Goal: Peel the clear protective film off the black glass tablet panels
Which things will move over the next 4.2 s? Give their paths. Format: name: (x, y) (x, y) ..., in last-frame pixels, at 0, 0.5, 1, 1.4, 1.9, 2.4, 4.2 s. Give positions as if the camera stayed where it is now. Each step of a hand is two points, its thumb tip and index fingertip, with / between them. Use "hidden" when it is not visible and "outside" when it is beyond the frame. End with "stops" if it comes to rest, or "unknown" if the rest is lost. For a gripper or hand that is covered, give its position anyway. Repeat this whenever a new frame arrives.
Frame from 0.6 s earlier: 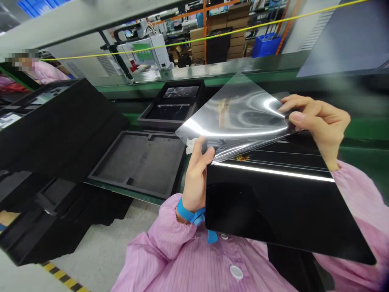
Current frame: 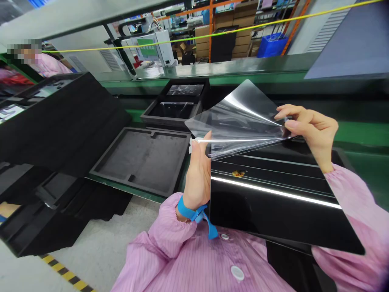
black glass tablet panel with clear film: (267, 182) (217, 158) (160, 155) (167, 162) stops
black glass tablet panel with clear film: hidden (231, 206) (231, 206) (239, 177) (249, 180) (249, 191) (319, 228)
left hand: (194, 139)/(214, 130) (190, 146)/(190, 137) (144, 145)/(144, 140) (162, 153)/(161, 148) (226, 171)/(228, 167) unknown
right hand: (286, 123)/(298, 137) (244, 134)/(242, 135) (224, 191)/(215, 188) (223, 209)/(216, 202) (231, 232)/(229, 220) (264, 148)/(260, 140) unknown

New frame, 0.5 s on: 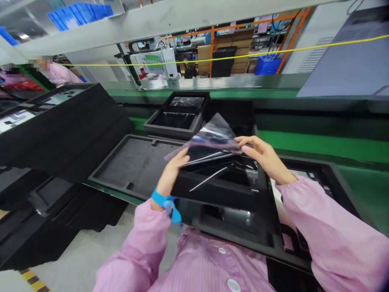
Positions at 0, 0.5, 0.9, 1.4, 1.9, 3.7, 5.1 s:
black glass tablet panel with clear film: (216, 169) (160, 163) (167, 170) stops
black glass tablet panel with clear film: (230, 217) (230, 217) (238, 188) (247, 192) (249, 203) (310, 241) (282, 221)
left hand: (190, 156)/(191, 147) (146, 153)/(146, 148) (163, 161)/(162, 156) (225, 182)/(227, 178) unknown
right hand: (242, 147)/(240, 147) (222, 202)/(214, 199) (221, 221)/(215, 213) (229, 245)/(227, 233) (262, 160)/(258, 152) unknown

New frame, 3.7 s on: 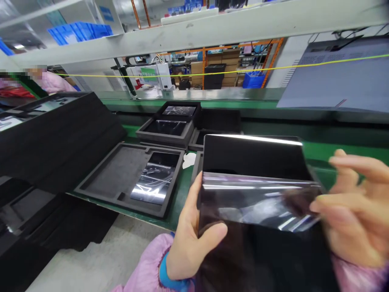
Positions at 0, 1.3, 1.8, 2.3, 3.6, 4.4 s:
black glass tablet panel with clear film: (258, 215) (241, 211) (236, 211) (258, 203) (113, 149) (122, 171)
black glass tablet panel with clear film: (286, 194) (286, 194) (286, 194) hidden (281, 207) (312, 211)
left hand: (224, 220)/(202, 173) (196, 179)/(192, 164) (198, 180)/(193, 166) (202, 168)/(198, 152) (103, 138)/(100, 136) (204, 185)/(208, 170)

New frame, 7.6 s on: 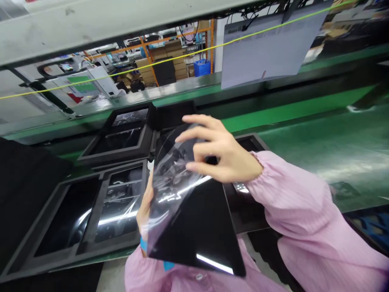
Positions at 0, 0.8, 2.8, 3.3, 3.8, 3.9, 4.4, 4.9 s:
black glass tablet panel with clear film: (191, 207) (195, 197) (80, 187) (112, 204) stops
black glass tablet panel with clear film: (244, 185) (244, 185) (244, 185) (240, 175) (253, 176) (257, 177) (163, 191) (172, 253)
right hand: (188, 171)/(203, 172) (196, 140)/(209, 149) (212, 146)/(209, 144) (223, 185)/(231, 188) unknown

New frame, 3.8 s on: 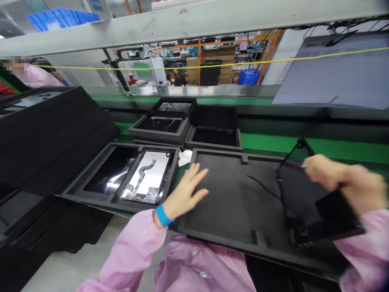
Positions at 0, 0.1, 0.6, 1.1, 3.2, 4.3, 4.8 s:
black glass tablet panel with clear film: (318, 204) (330, 206) (248, 177) (240, 235) (249, 224) (243, 219) (240, 206)
left hand: (204, 190)/(205, 170) (239, 215)/(238, 180) (229, 206)/(210, 172) (227, 215)/(234, 181) (211, 213)/(198, 174) (200, 180)/(196, 166) (208, 181)/(208, 173)

